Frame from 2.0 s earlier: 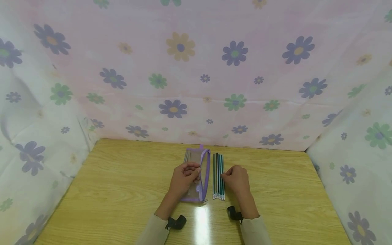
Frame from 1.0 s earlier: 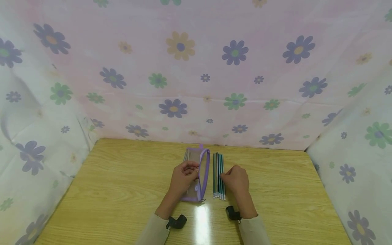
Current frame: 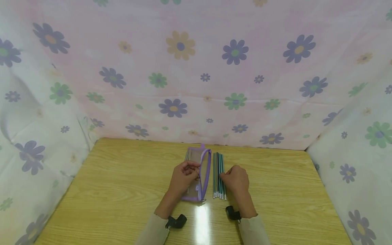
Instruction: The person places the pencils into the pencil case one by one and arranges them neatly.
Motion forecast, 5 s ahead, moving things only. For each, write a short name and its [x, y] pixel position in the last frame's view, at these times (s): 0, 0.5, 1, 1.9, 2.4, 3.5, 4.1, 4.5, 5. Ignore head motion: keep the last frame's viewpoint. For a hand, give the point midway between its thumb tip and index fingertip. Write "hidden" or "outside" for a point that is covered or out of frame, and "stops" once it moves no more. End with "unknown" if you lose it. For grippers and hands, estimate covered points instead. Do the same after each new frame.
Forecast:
teal striped pencil: [224, 176] [224, 176] [225, 176] [220, 176] [213, 174] [209, 174] [206, 174] hidden hidden
right hand: [219, 178] [219, 178] [220, 179] [217, 177] [210, 175] [206, 172] [204, 173] [206, 171] [211, 169]

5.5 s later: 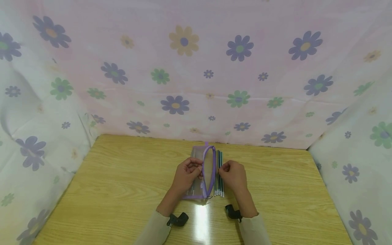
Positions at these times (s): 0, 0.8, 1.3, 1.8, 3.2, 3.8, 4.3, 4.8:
green striped pencil: [223, 174] [223, 174] [223, 175] [224, 175] [219, 175] [215, 174] [213, 172] [211, 172]
right hand: [218, 170] [219, 174] [218, 175] [218, 176] [215, 175] [213, 173] [210, 172] [208, 171]

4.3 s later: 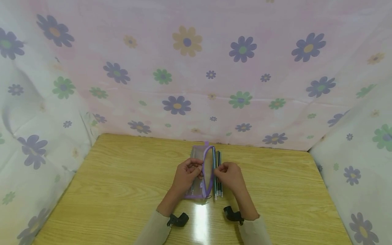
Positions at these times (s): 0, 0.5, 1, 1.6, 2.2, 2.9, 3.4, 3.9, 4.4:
right hand: [212, 172] [209, 171] [209, 170] [207, 170] [209, 168] [218, 169] [220, 171] [219, 172] [220, 178]

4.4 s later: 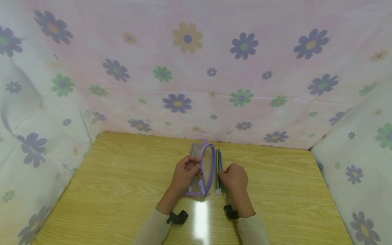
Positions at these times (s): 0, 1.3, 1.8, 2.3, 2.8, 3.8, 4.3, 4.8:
blue striped pencil: [223, 174] [226, 178] [221, 177] [215, 174] [212, 172] [210, 172] [209, 173] [206, 174]
right hand: [220, 177] [222, 179] [217, 178] [212, 173] [209, 172] [207, 169] stops

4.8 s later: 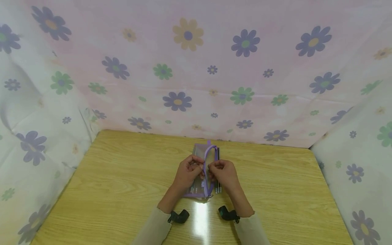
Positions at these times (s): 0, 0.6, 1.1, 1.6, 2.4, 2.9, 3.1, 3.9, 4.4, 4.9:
black striped pencil: [220, 170] [220, 170] [220, 170] [220, 170] [223, 172] [220, 172] [219, 172] [211, 172] stops
right hand: [205, 167] [212, 165] [217, 168] [217, 170] [218, 175] [216, 173] [216, 173] [209, 173] [208, 170] [208, 169]

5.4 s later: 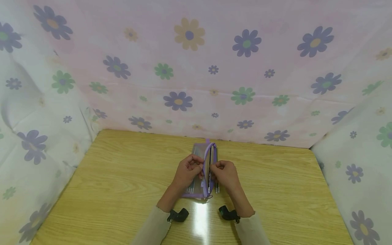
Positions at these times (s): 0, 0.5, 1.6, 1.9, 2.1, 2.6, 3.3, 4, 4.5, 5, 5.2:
right hand: [208, 169] [207, 169] [212, 166] [215, 167] [216, 167] [216, 170] [217, 177] [218, 178] [215, 176] [213, 174] [211, 176]

